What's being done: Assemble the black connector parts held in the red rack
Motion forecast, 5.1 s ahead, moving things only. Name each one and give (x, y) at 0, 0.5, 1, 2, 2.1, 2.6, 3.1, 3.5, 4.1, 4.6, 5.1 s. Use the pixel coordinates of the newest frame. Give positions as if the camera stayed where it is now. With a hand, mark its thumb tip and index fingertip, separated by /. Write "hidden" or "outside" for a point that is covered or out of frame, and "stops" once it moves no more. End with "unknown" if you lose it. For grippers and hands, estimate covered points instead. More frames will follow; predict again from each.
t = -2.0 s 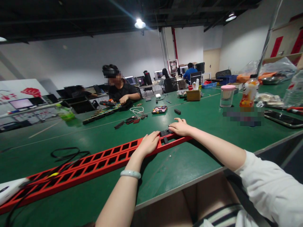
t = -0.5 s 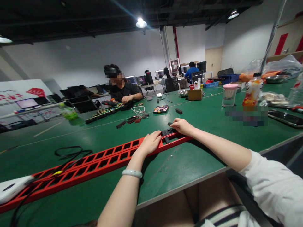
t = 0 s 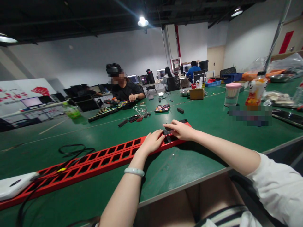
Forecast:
black connector part: (167, 131) (170, 136) stops
right hand: (172, 132)/(164, 126) (173, 141)/(166, 136) (173, 143)/(167, 138) (173, 142)/(168, 137) stops

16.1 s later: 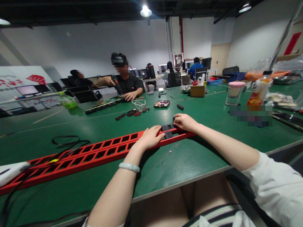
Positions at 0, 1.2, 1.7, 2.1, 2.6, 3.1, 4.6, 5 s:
black connector part: (174, 119) (172, 127) stops
left hand: (165, 134)/(162, 127) (172, 134)/(166, 126) (172, 130)/(167, 124) (173, 131)/(167, 124) (172, 130)/(166, 125) (170, 128)/(167, 124) stops
right hand: (175, 123)/(175, 124) (174, 133)/(171, 128) (175, 135)/(172, 130) (175, 136)/(173, 130) (175, 136)/(172, 130) (175, 137)/(172, 130) (174, 134)/(171, 131) (175, 134)/(172, 131)

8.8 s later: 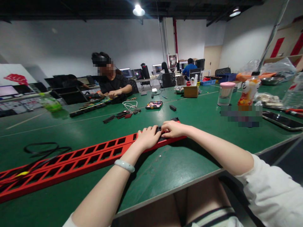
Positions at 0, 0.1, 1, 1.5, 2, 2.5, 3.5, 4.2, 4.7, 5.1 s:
right hand: (163, 136)/(163, 135) (163, 136)/(163, 135) (163, 136)/(163, 135) (164, 143)/(163, 136) (163, 141)/(163, 135) (163, 133)/(163, 134) (172, 122)/(171, 122) (173, 120)/(174, 124) (180, 120)/(182, 119) (178, 119)/(181, 118)

